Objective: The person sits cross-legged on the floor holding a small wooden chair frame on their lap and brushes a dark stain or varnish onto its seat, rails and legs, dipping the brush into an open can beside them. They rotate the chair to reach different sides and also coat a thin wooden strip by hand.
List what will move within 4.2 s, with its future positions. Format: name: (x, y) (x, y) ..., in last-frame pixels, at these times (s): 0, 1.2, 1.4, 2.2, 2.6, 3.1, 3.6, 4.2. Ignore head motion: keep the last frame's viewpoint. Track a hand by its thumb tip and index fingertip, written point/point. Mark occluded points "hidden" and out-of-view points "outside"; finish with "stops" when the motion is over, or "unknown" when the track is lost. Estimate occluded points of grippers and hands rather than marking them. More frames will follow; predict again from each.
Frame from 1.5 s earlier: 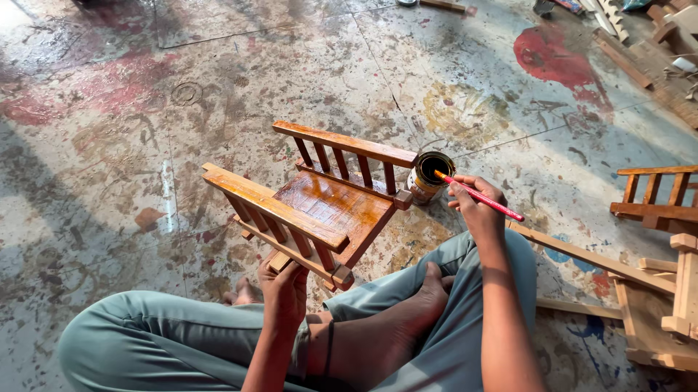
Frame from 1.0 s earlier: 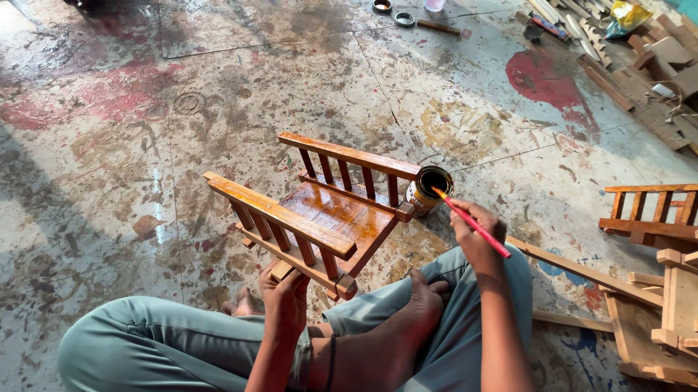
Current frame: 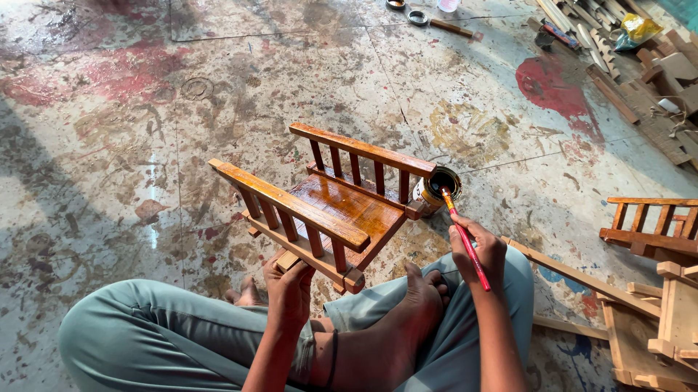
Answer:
wooden toy cart frame with railings: (330, 208) (334, 211) (335, 211) (334, 212) (336, 209) (336, 203) (347, 186) (354, 186)
red-handled paintbrush: (466, 238) (483, 241) (490, 238) (507, 228) (515, 231) (558, 241) hidden hidden
left hand: (305, 257)/(305, 249) (309, 260)/(309, 254) (312, 261)/(309, 253) (311, 261)/(309, 253) (313, 259)/(313, 253) (312, 255)/(310, 250) (339, 226)/(336, 218) (349, 230)/(346, 225)
right hand: (453, 228)/(456, 213) (471, 229)/(465, 221) (476, 226)/(469, 219) (499, 209)/(492, 208) (509, 213)/(502, 213) (559, 220)/(549, 219) outside/(440, 364) outside/(411, 373)

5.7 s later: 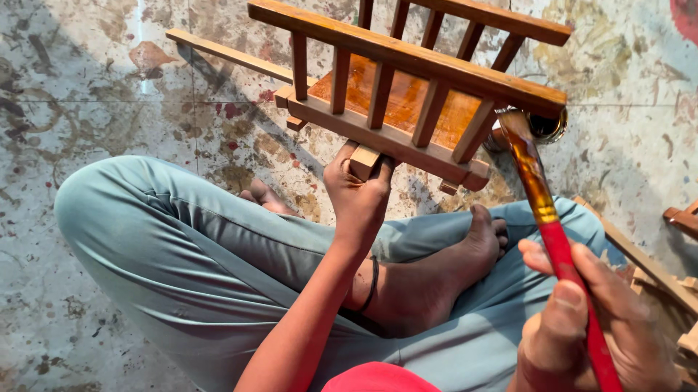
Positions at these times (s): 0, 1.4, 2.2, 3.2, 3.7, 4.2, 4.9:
red-handled paintbrush: (565, 267) (536, 283) (521, 265) (542, 290) (578, 249) (586, 269) (514, 254)
right hand: (584, 292)/(593, 265) (532, 299)/(543, 270) (527, 271)/(533, 253) (541, 272)/(544, 253) (572, 261)/(569, 251) (578, 274)/(580, 246) (524, 268)/(532, 247)

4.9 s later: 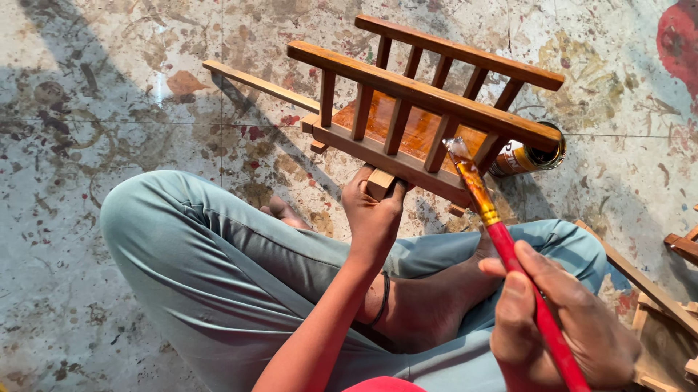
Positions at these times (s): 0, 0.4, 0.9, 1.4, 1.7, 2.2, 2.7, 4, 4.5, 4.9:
wooden toy cart frame with railings: (420, 118) (422, 119) (417, 123) (417, 123) (412, 125) (410, 124) (409, 128) (416, 131) stops
red-handled paintbrush: (519, 272) (500, 273) (502, 282) (502, 268) (481, 266) (479, 267) (540, 263) (536, 277) (537, 277) (548, 278)
left hand: (406, 174)/(402, 172) (407, 176)/(402, 168) (402, 177)/(399, 171) (398, 179)/(397, 176) (395, 180)/(394, 176) (392, 180)/(392, 177) (394, 179)/(392, 175) (403, 181)/(401, 176) stops
right hand: (530, 286)/(536, 267) (502, 256)/(508, 232) (492, 265)/(496, 240) (483, 249)/(490, 225) (469, 254)/(475, 237) (480, 262)/(484, 246) (512, 217)/(518, 200) (508, 259)/(496, 235) (528, 274)/(517, 264) (518, 247)/(514, 224)

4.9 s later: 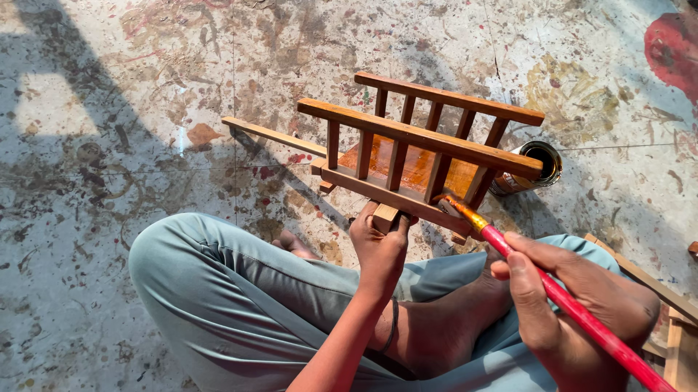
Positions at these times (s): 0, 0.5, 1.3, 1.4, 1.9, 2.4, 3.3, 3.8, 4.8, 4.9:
wooden toy cart frame with railings: (417, 159) (419, 159) (419, 157) (422, 158) (432, 154) (431, 155) (431, 155) (433, 155) (436, 160) (436, 161)
red-handled paintbrush: (556, 294) (551, 293) (540, 289) (541, 282) (538, 270) (537, 291) (522, 292) (507, 273) (467, 276) (467, 278)
left hand: (408, 208)/(407, 205) (410, 209)/(409, 204) (410, 208)/(410, 207) (412, 210)/(411, 207) (420, 213)/(420, 205) (418, 211)/(420, 205) (418, 212)/(418, 204) (419, 210)/(418, 206) (420, 217)/(419, 215) (421, 216)/(419, 216)
right hand: (523, 265)/(516, 242) (523, 275)/(519, 249) (527, 270)/(533, 242) (509, 262)/(517, 224) (497, 233)/(495, 214) (486, 250)/(481, 233) (480, 252)/(477, 231) (473, 235)/(480, 215) (445, 247)/(456, 228) (448, 246)/(460, 229)

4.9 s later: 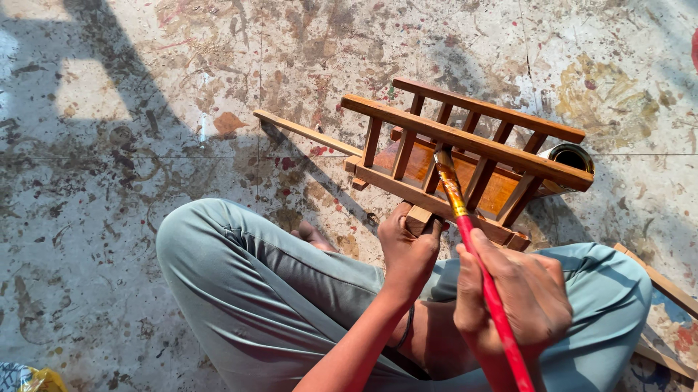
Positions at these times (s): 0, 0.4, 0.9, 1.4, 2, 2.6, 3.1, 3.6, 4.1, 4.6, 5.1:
wooden toy cart frame with railings: (458, 160) (456, 161) (456, 161) (455, 161) (457, 162) (466, 163) (479, 164) (473, 162) (481, 168) stops
red-handled paintbrush: (486, 280) (495, 278) (500, 283) (507, 280) (508, 277) (543, 298) (541, 266) (524, 289) (519, 273) (501, 291) (532, 278)
left hand: (440, 215)/(438, 215) (436, 217)/(436, 212) (437, 215)/(436, 212) (435, 215)/(434, 212) (437, 215)/(435, 215) (439, 218)/(437, 218) (448, 231)/(450, 223) (447, 225)/(444, 226) (457, 226)/(454, 221) (442, 239)/(445, 230) (454, 234)/(454, 227)
right hand: (468, 246)/(481, 230) (474, 247)/(483, 230) (482, 248)/(492, 228) (486, 243)/(498, 225) (484, 240)/(497, 223) (498, 252)/(490, 231) (500, 222)/(503, 199) (479, 249)/(476, 231) (491, 230)/(500, 212) (475, 255)/(476, 233) (486, 217)/(494, 198)

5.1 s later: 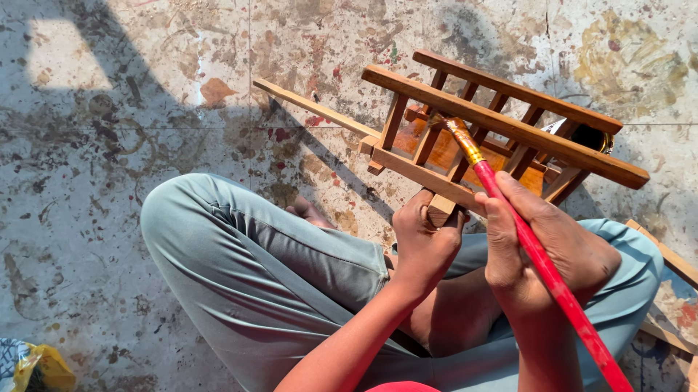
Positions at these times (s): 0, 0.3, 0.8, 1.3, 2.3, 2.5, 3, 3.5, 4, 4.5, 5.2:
red-handled paintbrush: (539, 257) (508, 266) (555, 253) (572, 249) (503, 262) (491, 258) (514, 278) (566, 258) (528, 280) (566, 274) (550, 259)
left hand: (457, 209)/(457, 202) (451, 218)/(444, 216) (454, 211)/(456, 205) (459, 209)/(453, 211) (454, 212)/(450, 213) (453, 218)/(449, 215) (456, 212)/(448, 214) (454, 211)/(453, 211) (456, 211)/(448, 215) stops
right hand: (493, 192)/(503, 172) (476, 221)/(487, 203) (505, 212)/(497, 192) (526, 201)/(524, 181) (480, 229)/(487, 194) (470, 230)/(477, 196) (479, 243)/(477, 210) (518, 226)/(508, 197) (491, 240)/(490, 209) (520, 232)/(514, 197) (514, 220)/(521, 188)

